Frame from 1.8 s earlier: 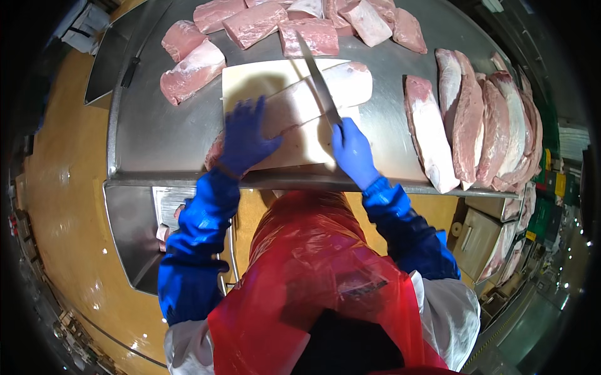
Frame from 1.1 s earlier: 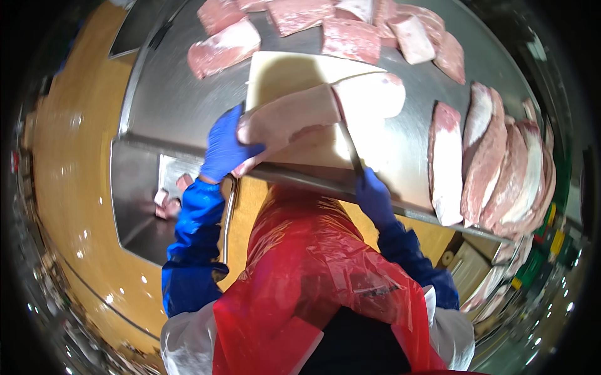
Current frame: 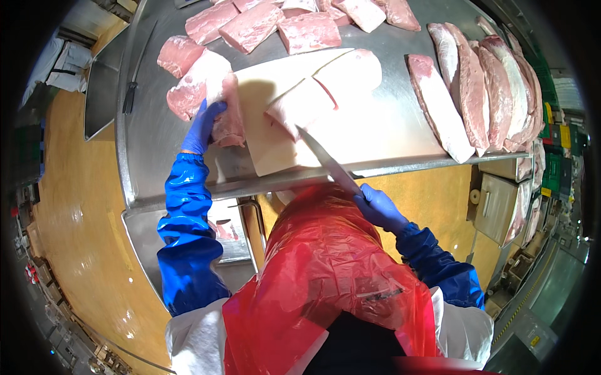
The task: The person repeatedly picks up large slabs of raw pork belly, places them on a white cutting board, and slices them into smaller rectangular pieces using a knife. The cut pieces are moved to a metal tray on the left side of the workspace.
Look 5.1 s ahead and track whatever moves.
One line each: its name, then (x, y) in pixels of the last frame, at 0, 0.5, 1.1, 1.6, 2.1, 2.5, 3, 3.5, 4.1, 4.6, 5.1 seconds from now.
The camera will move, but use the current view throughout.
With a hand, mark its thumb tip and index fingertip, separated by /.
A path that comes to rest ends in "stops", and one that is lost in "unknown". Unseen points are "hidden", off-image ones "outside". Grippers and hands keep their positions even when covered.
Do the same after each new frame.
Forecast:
large black-handled knife: (331, 164) (315, 9) (403, 11) (451, 103) (262, 78) (325, 93) (340, 127) (280, 140) (320, 177) (368, 60) (342, 2)
long raw pork slab: (439, 108) (439, 108) (439, 108) (422, 102) (304, 113) (308, 110) (303, 112) (306, 115) (321, 109) (317, 66) hidden
pork chunk with dark red end: (225, 111) (233, 41) (243, 41) stops
fat-topped pork block: (300, 108) (300, 108) outside (267, 8) stops
small pork end piece: hidden hidden hidden hidden hidden hidden hidden (260, 140) (186, 211) hidden hidden
fat-topped pork block: hidden hidden hidden hidden hidden hidden hidden hidden (301, 120) (305, 73) outside
left hand: (232, 107)/(230, 99) (241, 43)/(235, 42) (293, 4)/(297, 4) (425, 115)/(429, 119) (316, 156)/(317, 154) (301, 128)/(286, 92) (272, 138)/(247, 112) (262, 145)/(253, 132) (178, 217)/(169, 207) (298, 96)/(277, 61) (299, 6)/(280, 1)
right hand: (353, 190)/(354, 186) (318, 31)/(314, 30) (400, 28)/(397, 25) (445, 95)/(439, 89) (295, 99)/(292, 90) (344, 135)/(349, 127) (349, 152)/(353, 146) (297, 184)/(301, 172) (341, 214)/(346, 210) (364, 76)/(358, 66) (338, 17)/(331, 17)

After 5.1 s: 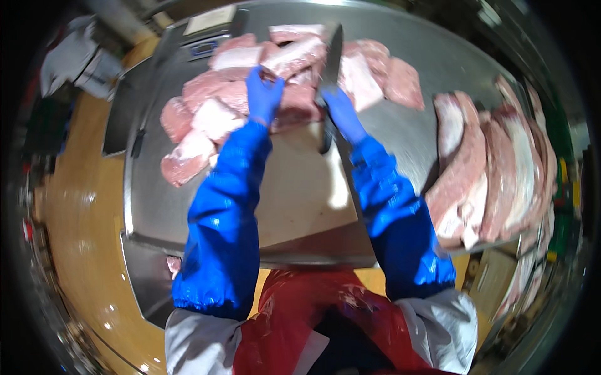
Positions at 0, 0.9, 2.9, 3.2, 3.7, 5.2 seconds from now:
large black-handled knife: (331, 75) (410, 143) (363, 188) (373, 259) (315, 228) (470, 152)
white cutting board: (291, 183) (343, 194) (348, 198) stops
long raw pork slab: (460, 169) (460, 169) (347, 204) (342, 215) (348, 215) hidden
long raw pork slab: (448, 127) (448, 127) (448, 127) (448, 127) (448, 127) (450, 166)
left hand: (285, 80)/(268, 71) (321, 167)/(304, 145) (323, 234)/(318, 197) (290, 244)/(273, 208) (295, 242)/(289, 222) (427, 186)/(427, 174)
right hand: (323, 95)/(318, 93) (404, 168)/(400, 163) (363, 227)/(368, 220) (375, 283)/(378, 280) (323, 269)/(329, 261) (460, 161)/(458, 158)

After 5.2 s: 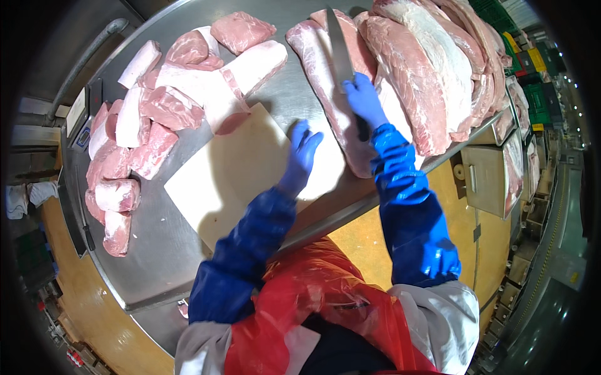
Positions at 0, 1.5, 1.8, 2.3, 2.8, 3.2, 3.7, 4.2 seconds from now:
large black-handled knife: (343, 66) (237, 159) (279, 220) (205, 206) (281, 195) (242, 98) (241, 48) (416, 52)
long raw pork slab: (331, 94) (236, 192) (237, 205) (239, 195) hidden hidden hidden hidden
pink pork chunk: hidden hidden hidden hidden (220, 194) (143, 135) (164, 152) (164, 152)
rounded pork end chunk: hidden hidden (259, 183) (259, 183) (259, 183) (259, 183) (199, 81) (210, 58)
left hand: (303, 137)/(297, 124) (245, 216)/(224, 192) (214, 266)/(181, 242) (218, 253)/(189, 226) (203, 194)/(213, 184) (135, 154)/(144, 148) (206, 112)/(205, 110) (356, 111)/(367, 104)
right hand: (334, 83)/(333, 81) (271, 192)/(271, 185) (302, 258)/(304, 251) (233, 237)/(236, 230) (279, 224)/(277, 217) (237, 107)/(233, 107) (234, 61)/(229, 63) (422, 65)/(419, 66)

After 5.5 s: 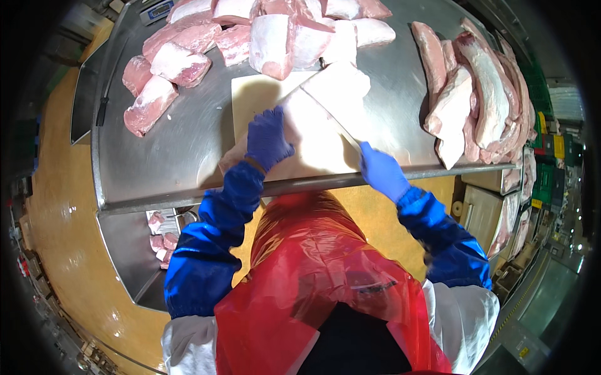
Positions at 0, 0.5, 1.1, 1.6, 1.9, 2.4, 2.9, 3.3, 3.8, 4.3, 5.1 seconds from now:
large black-handled knife: (333, 117) (327, 132) (255, 122) (326, 118) (233, 74) (413, 76) (392, 84) (386, 87) (298, 119) (377, 127) (416, 111)
long raw pork slab: hidden hidden hidden (451, 99) (451, 99) (451, 99) (415, 66) (425, 58) (297, 120) (318, 123) (399, 123)
pink and white pork chunk: hidden hidden (253, 163) (200, 97) (200, 97) (200, 97) (200, 97) (200, 97) (200, 97) (200, 97) hidden
fat-topped pork block: hidden hidden hidden (289, 130) (224, 103) (177, 165) stops
pink pork chunk: hidden hidden hidden (336, 87) (336, 87) (336, 87) (200, 120) (160, 132) stops
left hand: (289, 143)/(280, 111) (280, 159)/(254, 123) (275, 179)/(252, 149) (219, 139)/(220, 135) (280, 158)/(289, 148) (283, 79)/(276, 63) (185, 130)/(179, 115) (356, 92)/(352, 86) (240, 170)/(230, 125) (263, 132)/(239, 104) (348, 150)/(340, 114)
right hand: (362, 160)/(363, 151) (357, 164)/(356, 158) (293, 158)/(290, 149) (327, 159)/(327, 151) (242, 110)/(238, 103) (414, 91)/(409, 88) (390, 90)/(386, 86) (384, 88)/(379, 85) (297, 143)/(291, 140) (362, 138)/(359, 133) (413, 148)/(414, 146)

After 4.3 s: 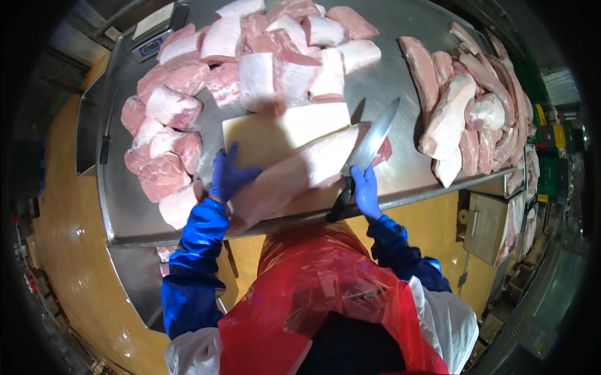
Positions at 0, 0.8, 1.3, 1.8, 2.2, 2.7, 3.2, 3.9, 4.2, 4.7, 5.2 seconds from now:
large black-handled knife: (368, 155) (407, 133) (372, 116) (345, 150) (322, 139) (390, 144) (323, 85) (286, 72) (282, 120) (362, 110) (326, 149)
long raw pork slab: (300, 173) (386, 155) (404, 144) (360, 161) (359, 165) hidden hidden hidden hidden hidden hidden
oblong pork chunk: hidden hidden hidden hidden (316, 177) (336, 125) (196, 175) (202, 196) (209, 187) (293, 151) (333, 147)
pork chunk with dark red end: hidden hidden (401, 127) (401, 127) (401, 127) (401, 127) (401, 127) (240, 101) (215, 117) stops
left hand: (258, 171)/(233, 144) (342, 182)/(330, 147) (366, 165)/(358, 129) (318, 202)/(303, 164) (327, 195)/(316, 160) (330, 116)/(332, 118) (194, 179)/(188, 174) (248, 121)/(228, 115) (217, 183)/(181, 182) (319, 147)/(307, 104) (302, 190)/(291, 162)
right hand: (355, 169)/(351, 163) (406, 172)/(407, 170) (387, 159)/(389, 148) (380, 196)/(382, 190) (350, 180)/(350, 175) (388, 173)/(386, 164) (352, 122)/(347, 114) (301, 98)/(289, 93) (287, 143)/(280, 141) (351, 137)/(350, 140) (345, 190)/(346, 178)

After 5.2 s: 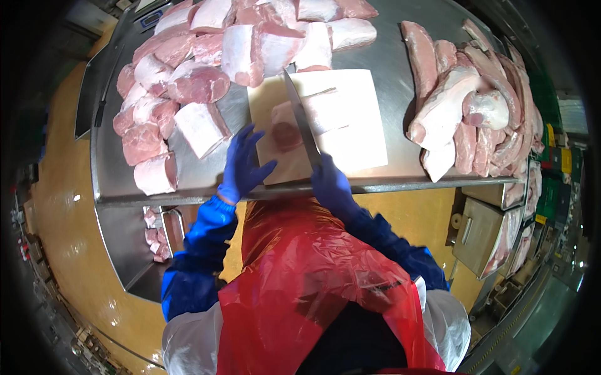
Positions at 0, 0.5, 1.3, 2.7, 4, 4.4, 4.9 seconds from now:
large black-handled knife: (302, 122) (288, 113) (298, 117) (227, 98) (304, 233) (357, 157) (345, 175)
black-handled honing steel: (102, 98) (102, 98) (102, 98) (102, 98) (332, 161) (304, 172) (151, 173)
small pork trimming: hidden (285, 132) (148, 199) hidden hidden hidden hidden
left hand: (272, 161)/(263, 132) (290, 150)/(286, 134) (141, 207)/(142, 201) (116, 171)/(118, 172) (343, 224)/(341, 229) (283, 233)/(279, 229) (162, 177)/(159, 174)
right hand: (318, 166)/(321, 154) (307, 161)/(309, 152) (304, 152)/(305, 151) (237, 133)/(236, 129) (336, 232)/(355, 199) (387, 181)/(394, 186) (369, 194)/(369, 190)

